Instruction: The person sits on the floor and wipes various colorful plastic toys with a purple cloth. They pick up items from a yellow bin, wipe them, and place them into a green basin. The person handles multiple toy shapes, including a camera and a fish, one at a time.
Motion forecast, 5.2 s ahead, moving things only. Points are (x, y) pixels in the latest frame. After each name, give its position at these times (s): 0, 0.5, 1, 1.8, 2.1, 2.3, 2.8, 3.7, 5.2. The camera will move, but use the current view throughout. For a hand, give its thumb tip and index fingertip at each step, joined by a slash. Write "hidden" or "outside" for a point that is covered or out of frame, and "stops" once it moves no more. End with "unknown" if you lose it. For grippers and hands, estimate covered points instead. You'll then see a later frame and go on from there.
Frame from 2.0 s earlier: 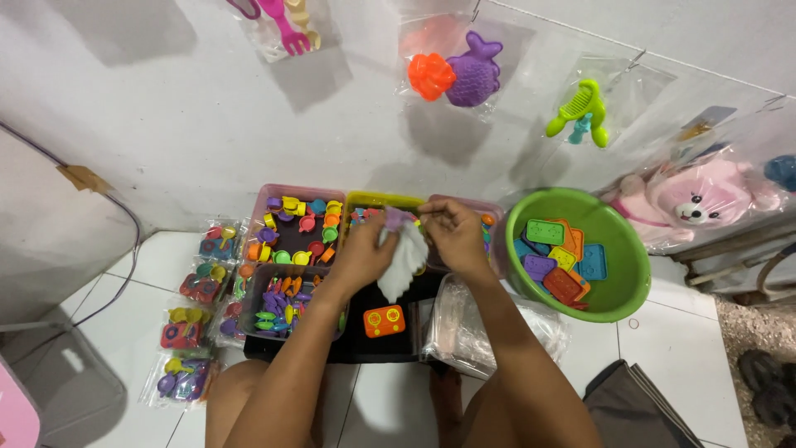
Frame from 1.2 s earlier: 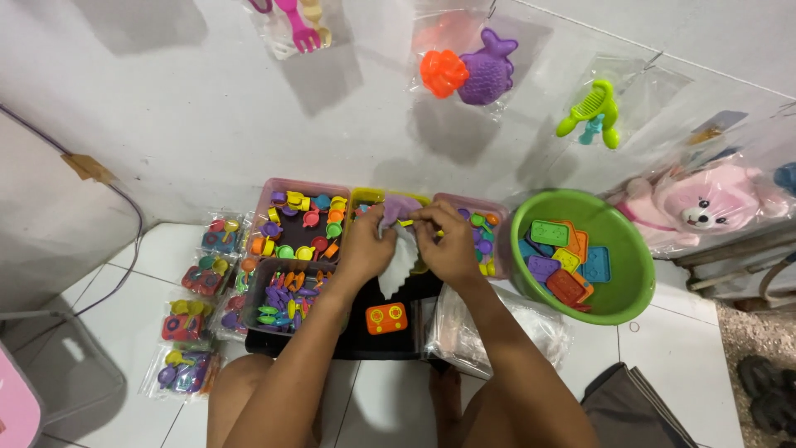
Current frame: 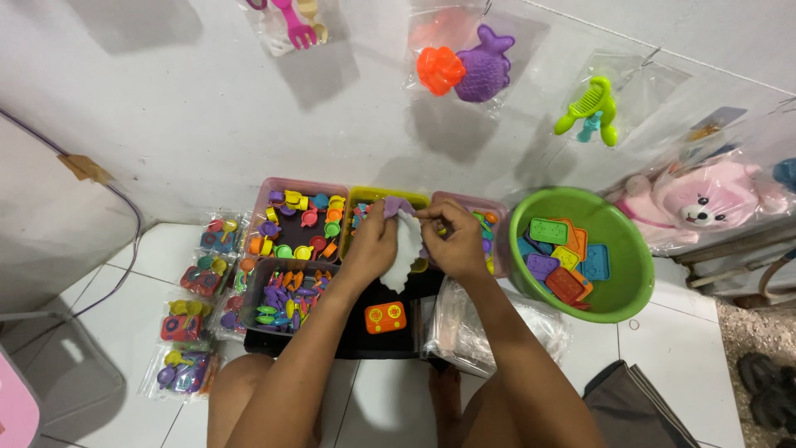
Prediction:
purple and white cloth: (403, 243) (400, 237) (387, 223) (395, 226) (399, 229) (407, 240) (406, 219) (406, 237) (402, 209)
yellow toy frying pan: hidden hidden hidden (408, 217) (405, 212) (403, 209) (399, 202) (409, 194) (417, 217)
left hand: (392, 220)/(402, 215) (396, 218)/(400, 212) (384, 203)/(379, 206) (389, 226)/(388, 227) (396, 236)/(395, 228) (401, 237)/(401, 233) (391, 209)/(400, 222) (396, 215)/(401, 220) (392, 215)/(397, 203)
right hand: (425, 223)/(417, 217) (427, 221)/(418, 215) (400, 242)/(401, 232) (421, 228)/(413, 227) (418, 232)/(410, 233) (419, 227)/(410, 228) (396, 232)/(400, 231) (433, 207)/(433, 210) (429, 215)/(423, 209)

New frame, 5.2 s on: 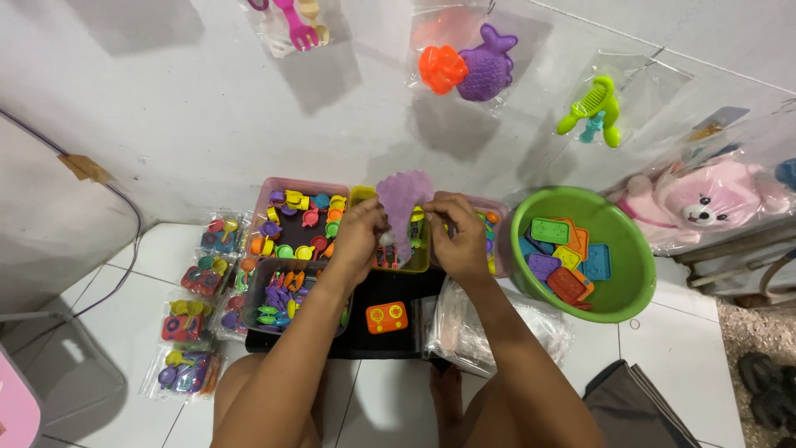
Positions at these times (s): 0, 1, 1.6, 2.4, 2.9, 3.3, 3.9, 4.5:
purple and white cloth: (402, 209) (399, 219) (404, 225) (408, 240) (395, 216) (386, 216) (384, 216) (396, 230)
yellow toy frying pan: (417, 217) hidden hidden hidden (393, 206) (389, 205) (392, 203) (395, 202)
left hand: (392, 215)/(397, 203) (399, 221)/(401, 197) (398, 223)/(404, 208) (390, 233)/(406, 232) (388, 210)/(392, 220) (384, 207)/(386, 227) (387, 211)/(388, 206) (399, 208)/(400, 224)
right hand: (428, 215)/(423, 208) (415, 218)/(422, 217) (416, 219)/(422, 217) (414, 234)/(416, 230) (413, 218)/(416, 215) (398, 230)/(398, 224) (391, 233)/(389, 230) (407, 227)/(401, 223)

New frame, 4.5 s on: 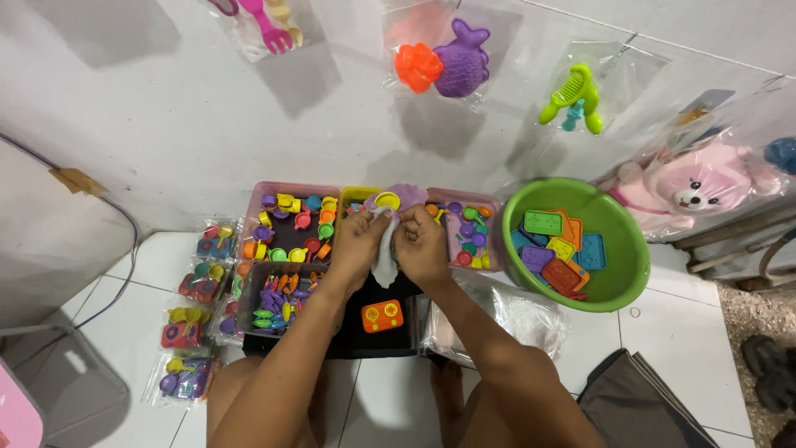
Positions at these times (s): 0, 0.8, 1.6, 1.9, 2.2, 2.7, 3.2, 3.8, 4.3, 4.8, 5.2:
purple and white cloth: (388, 230) (382, 234) (382, 238) (383, 241) (374, 240) (381, 233) (391, 251) (390, 270) (366, 207) (357, 225) (331, 193)
yellow toy frying pan: (387, 202) (378, 205) (376, 203) (374, 208) (376, 210) (369, 217) (378, 213) (409, 228) (412, 235) (359, 305) (363, 299)
left hand: (391, 208)/(392, 224) (372, 213)/(373, 222) (374, 208)/(374, 228) (370, 211)/(367, 226) (376, 209)/(369, 229) (375, 220)/(376, 221) (399, 219)/(398, 230) (408, 243)/(396, 249) (356, 221)/(361, 199) (320, 203)/(333, 196) (315, 195)/(330, 190)
right hand: (400, 226)/(394, 223) (390, 229)/(386, 227) (389, 228)/(386, 226) (389, 231)/(385, 231) (391, 235)/(385, 234) (392, 234)/(389, 230) (407, 231)/(403, 226) (424, 215)/(427, 216) (434, 224)/(437, 221) (381, 288)/(380, 279) (414, 233)/(410, 231)

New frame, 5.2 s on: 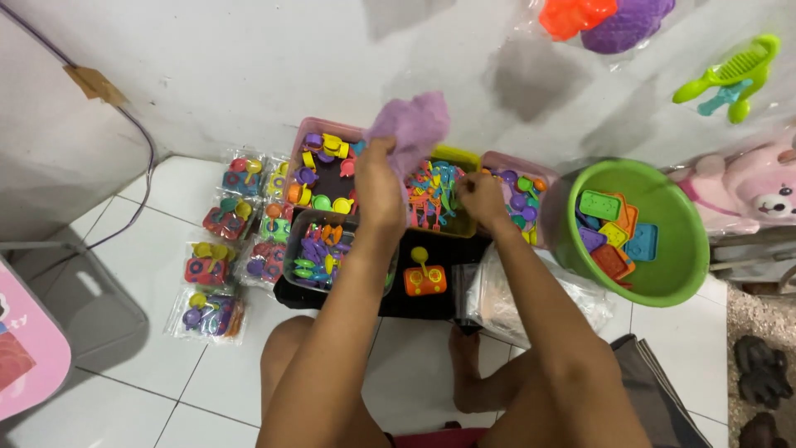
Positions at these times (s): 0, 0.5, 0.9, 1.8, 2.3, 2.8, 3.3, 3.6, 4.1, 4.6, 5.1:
purple and white cloth: (410, 132) (412, 149) (412, 152) (449, 171) (452, 176) (459, 178) (456, 177) (453, 173) (450, 173) (453, 177) (457, 181)
blue toy utensil set: hidden hidden (469, 156) (465, 140) (478, 138) (491, 135) (475, 138) (474, 141) stops
left hand: (395, 132)/(407, 129) (393, 134)/(401, 133) (389, 128)/(395, 130) (449, 143)/(446, 142) (455, 132)/(459, 147) (440, 155)/(432, 163) (466, 149)/(462, 163) (454, 143)/(455, 151) (454, 144)/(453, 151) (460, 149)/(456, 154) (474, 157)/(466, 171)
right hand: (459, 189)/(455, 187) (442, 187)/(444, 186) (482, 152)/(480, 151) (471, 166)/(496, 155) (474, 166)/(490, 151) (483, 166)/(496, 151) (471, 175)/(481, 159) (470, 175)/(478, 161) stops

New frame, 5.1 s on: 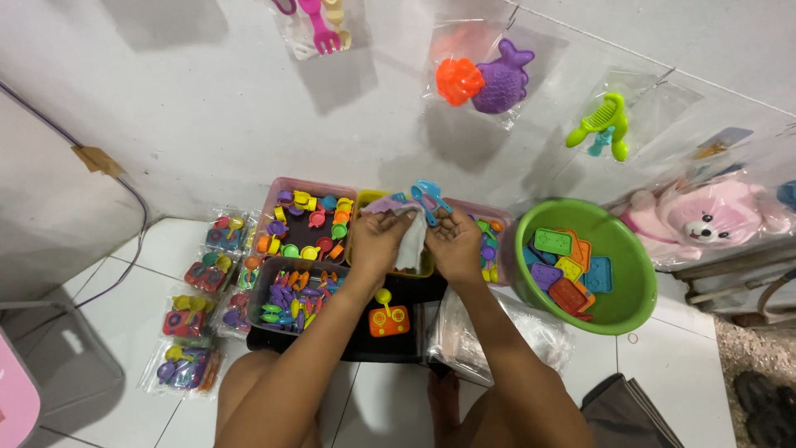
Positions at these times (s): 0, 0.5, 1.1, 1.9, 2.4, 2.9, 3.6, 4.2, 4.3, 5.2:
purple and white cloth: (405, 231) (396, 215) (398, 215) (402, 219) (405, 232) (413, 228) (409, 231) (404, 229) (407, 229) (410, 246)
blue toy utensil set: (425, 200) (422, 196) (425, 198) (426, 195) (432, 213) (431, 210) (429, 214) (426, 215) (428, 214) (434, 242)
left hand: (417, 211)/(414, 222) (407, 208)/(405, 202) (406, 213)/(400, 198) (423, 209)/(402, 198) (404, 202)/(406, 207) (428, 223)/(421, 213) (416, 217)/(411, 212) (408, 217)/(408, 210) (412, 218)/(408, 209) (421, 224)/(413, 230)
right hand: (421, 224)/(429, 216) (431, 216)/(428, 218) (440, 213)/(437, 210) (440, 209)/(438, 212) (447, 206)/(447, 201) (434, 214)/(435, 207) (438, 212)/(439, 208) (435, 214)/(437, 212) (437, 213)/(439, 212) (431, 221)/(433, 221)

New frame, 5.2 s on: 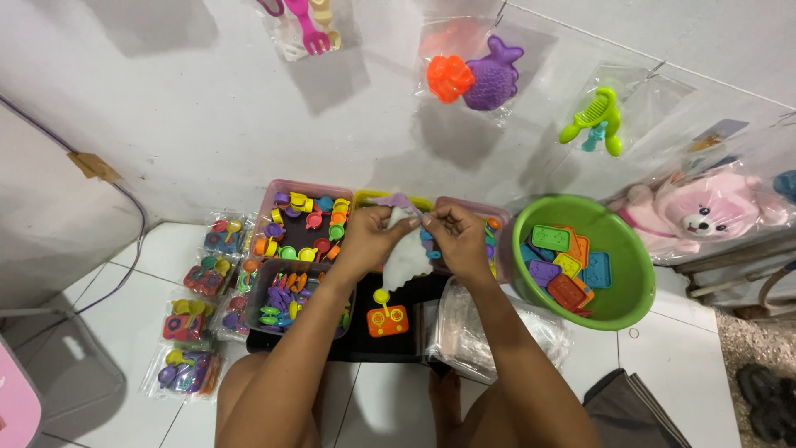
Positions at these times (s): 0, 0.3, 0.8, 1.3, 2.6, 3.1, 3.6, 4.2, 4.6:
purple and white cloth: (404, 245) (400, 244) (402, 240) (398, 239) (403, 219) (410, 236) (410, 243) (408, 238) (410, 248)
blue toy utensil set: (429, 240) (431, 245) (433, 241) (425, 237) (427, 224) (432, 225) (433, 229) (433, 220) (434, 219)
right hand: (426, 220)/(428, 220) (428, 220)/(428, 220) (433, 216)/(432, 217) (434, 217)/(434, 216) (432, 215)/(441, 200) (435, 212)/(445, 200) (429, 216)/(438, 203) (432, 214)/(442, 199) (435, 213)/(448, 194)

